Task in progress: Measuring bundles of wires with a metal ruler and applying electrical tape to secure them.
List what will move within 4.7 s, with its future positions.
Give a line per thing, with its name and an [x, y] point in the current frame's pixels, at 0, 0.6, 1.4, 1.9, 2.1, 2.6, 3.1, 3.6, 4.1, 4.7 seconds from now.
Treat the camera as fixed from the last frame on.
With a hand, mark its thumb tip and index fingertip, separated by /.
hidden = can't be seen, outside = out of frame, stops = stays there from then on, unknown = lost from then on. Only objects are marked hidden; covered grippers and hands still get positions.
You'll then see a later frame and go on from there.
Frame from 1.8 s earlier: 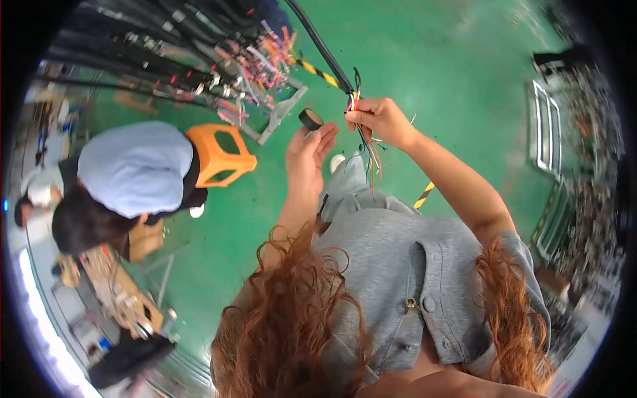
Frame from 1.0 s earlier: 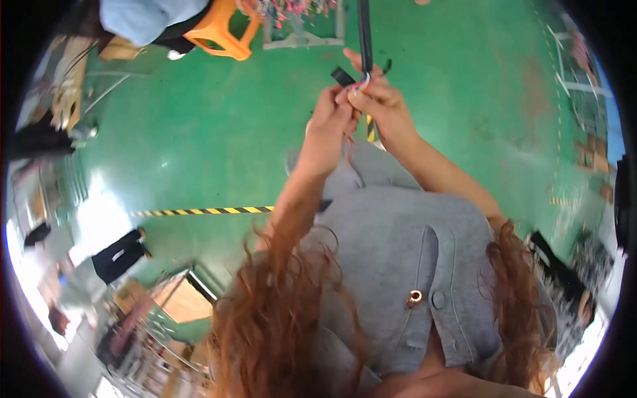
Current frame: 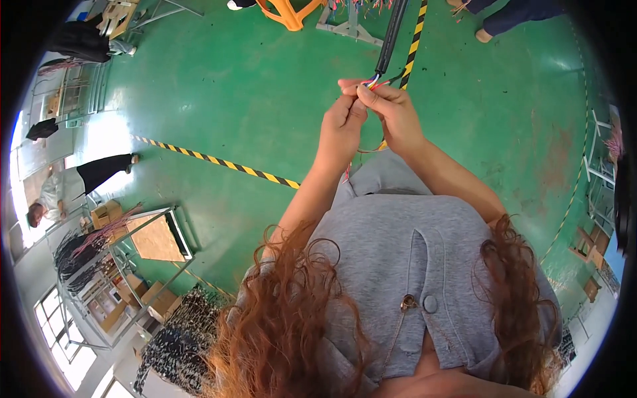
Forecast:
black electrical tape roll: hidden hidden [342, 131] [353, 96] [368, 68] [366, 69] [355, 63] [369, 61] [363, 70] [368, 64]
black-sheathed bundle of colored wires: [373, 80] [369, 56] [243, 34] [194, 37] [253, 16] [359, 5] outside [389, 7] [378, 17] [361, 17]
left hand: [362, 100]/[369, 101] [353, 65]/[362, 74] unknown
right hand: [363, 89]/[349, 92] [370, 68]/[354, 62] [341, 145]/[340, 139] [355, 100]/[357, 97] [382, 75]/[385, 64] [372, 86]/[387, 50] [368, 85]/[376, 60] [399, 58]/[390, 44] [386, 49]/[382, 56] [387, 68]/[378, 69]

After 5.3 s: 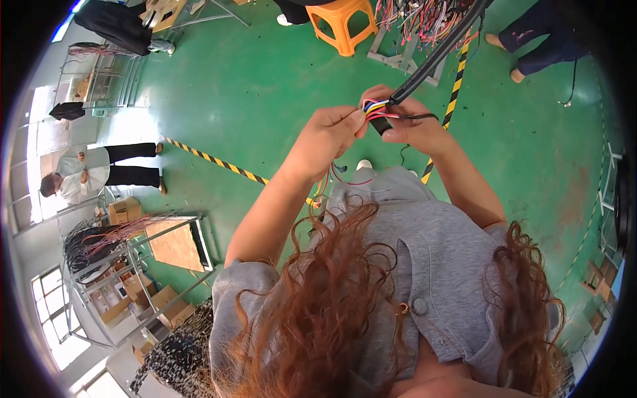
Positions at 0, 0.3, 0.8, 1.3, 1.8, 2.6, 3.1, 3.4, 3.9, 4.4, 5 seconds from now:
black electrical tape roll: [381, 123] [393, 134] [424, 124] [419, 117] [424, 125] [427, 117] [431, 129] [439, 128] [436, 127] [431, 94] [437, 96]
black-sheathed bundle of colored wires: [379, 106] [394, 119] [425, 102] [423, 98] [428, 109] [431, 100] [437, 114] [448, 109] [446, 102] [457, 105] [462, 109]
left hand: [360, 112]/[358, 135] [378, 120]/[386, 124] [409, 103]/[404, 117] [402, 101]/[398, 108] [409, 112]/[399, 130] [413, 99]/[408, 114] [419, 111]/[415, 130] [427, 121]/[426, 126] [426, 106]/[418, 104] [441, 115]/[442, 130] [446, 117]/[447, 130]
right hand: [386, 134]/[365, 97] [386, 150]/[366, 110] [420, 123]/[416, 98] [416, 138]/[408, 99] [422, 139]/[412, 101] [422, 116]/[414, 94] [432, 143]/[421, 122] [441, 126]/[428, 99] [443, 125]/[432, 110] [470, 104]/[461, 94] [455, 103]/[457, 104]

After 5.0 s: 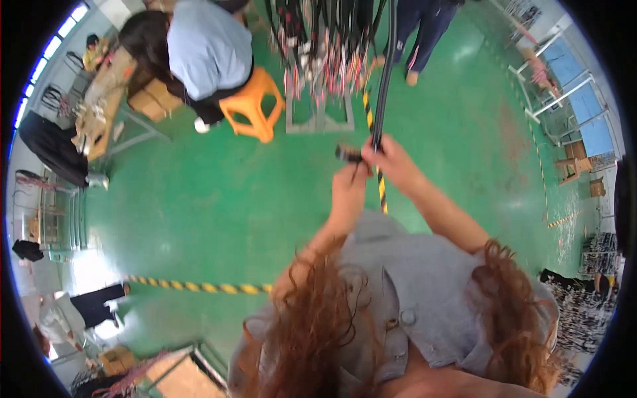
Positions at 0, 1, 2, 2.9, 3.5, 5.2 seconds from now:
black electrical tape roll: [348, 153] [351, 160] [323, 166] [341, 161] [305, 129] [323, 114]
black-sheathed bundle of colored wires: [372, 152] [365, 159] [341, 170] [352, 167] [315, 123] [332, 112]
left hand: [363, 165]/[369, 175] [358, 174]/[365, 183] [330, 183]/[337, 199] [342, 174]/[343, 189] [315, 129]/[325, 134] [323, 123]/[329, 132]
right hand: [365, 151]/[366, 150] [369, 105]/[365, 120] [348, 171]/[337, 154] [367, 159]/[368, 153] [353, 185]/[347, 202] [402, 15]/[396, 27]

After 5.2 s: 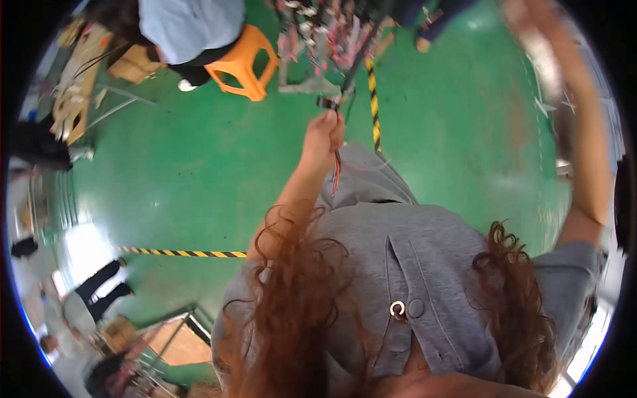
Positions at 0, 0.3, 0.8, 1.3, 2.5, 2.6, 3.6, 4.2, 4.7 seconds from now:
black electrical tape roll: [326, 102] [353, 125] [393, 145] [401, 127] [385, 85] [384, 84] [391, 92] [396, 86] [397, 85]
black-sheathed bundle of colored wires: [338, 100] [367, 124] [406, 143] [413, 124] [392, 85] [392, 83] [402, 92] [407, 87] [407, 86]
metal ruler: [546, 75] [429, 197] [425, 214] [427, 199] [424, 162] [424, 161] [425, 166] [429, 166] [430, 172]
left hand: [326, 115]/[333, 127] [363, 133]/[374, 140] [406, 153]/[418, 155] [415, 139]/[422, 143] [398, 90]/[400, 92] [396, 89]/[400, 93] [412, 125]/[418, 133] [422, 128]/[417, 140] [420, 127]/[416, 137]
right hand: [467, 4]/[451, 15] [410, 139]/[406, 154] [416, 170]/[411, 166] [421, 155]/[422, 148] [425, 168]/[417, 166] [425, 168]/[419, 167] [422, 182]/[415, 178] [430, 178]/[421, 181] [426, 191]/[421, 184]

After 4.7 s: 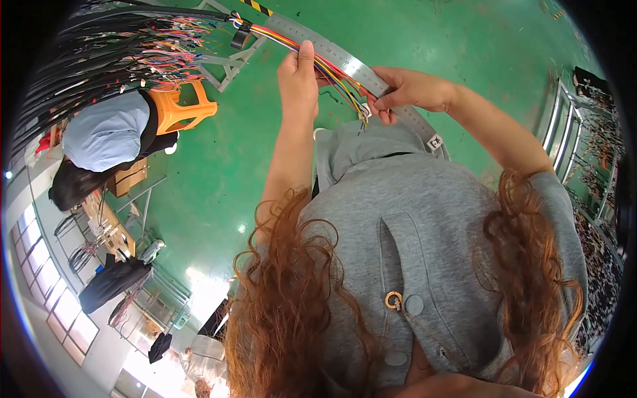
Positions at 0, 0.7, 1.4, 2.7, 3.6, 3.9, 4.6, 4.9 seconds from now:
black electrical tape roll: [241, 39] [243, 41] [237, 44] [232, 45] [232, 51] [231, 55] [230, 56] [239, 49]
black-sheathed bundle of colored wires: [250, 27] [253, 30] [247, 33] [241, 35] [242, 39] [239, 43] [239, 46] [249, 40]
metal ruler: [366, 77] [369, 83] [365, 82] [364, 78] [332, 28] [319, 8] [324, 35] [327, 47]
left hand: [307, 43]/[321, 52] [338, 57]/[344, 66] [331, 55]/[339, 65] [336, 66]/[339, 71] [335, 81]/[347, 81] [334, 87]/[347, 88] [330, 89]/[342, 91] [332, 89]/[339, 87]
right hand: [375, 104]/[367, 98] [373, 106]/[367, 101] [368, 89]/[363, 101] [368, 97]/[361, 91] [343, 52]/[334, 34] [329, 29]/[317, 11] [327, 33]/[322, 26] [342, 79]/[348, 81]

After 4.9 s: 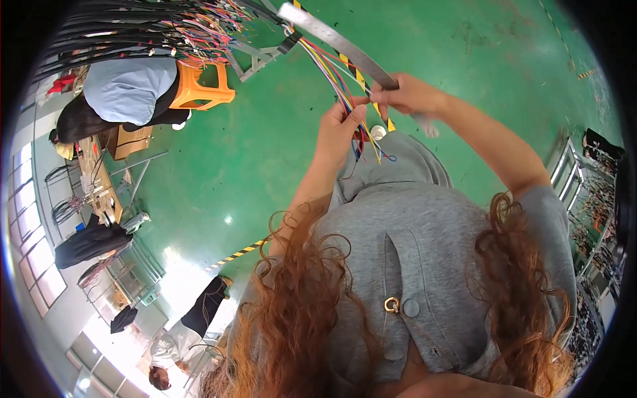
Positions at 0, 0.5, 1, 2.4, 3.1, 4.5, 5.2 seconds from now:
black electrical tape roll: [288, 45] [287, 44] [290, 38] [295, 36] [299, 34] [305, 43] [302, 44]
black-sheathed bundle of colored wires: [300, 39] [298, 38] [301, 32] [307, 29] [310, 29] [317, 36] [314, 37]
metal ruler: [368, 67] [388, 103] [392, 96] [399, 93] [405, 95] [410, 104] [406, 105]
left hand: [364, 106]/[369, 105] [365, 94]/[371, 101] [370, 85]/[373, 93] [375, 80]/[379, 88] [381, 80]/[383, 88] [399, 96]/[399, 103] [393, 95]/[394, 102]
right hand: [375, 99]/[379, 102] [387, 122]/[389, 134] [393, 93]/[390, 120] [406, 114]/[397, 112] [414, 117]/[408, 115] [418, 132]/[411, 124] [415, 137]/[410, 131]

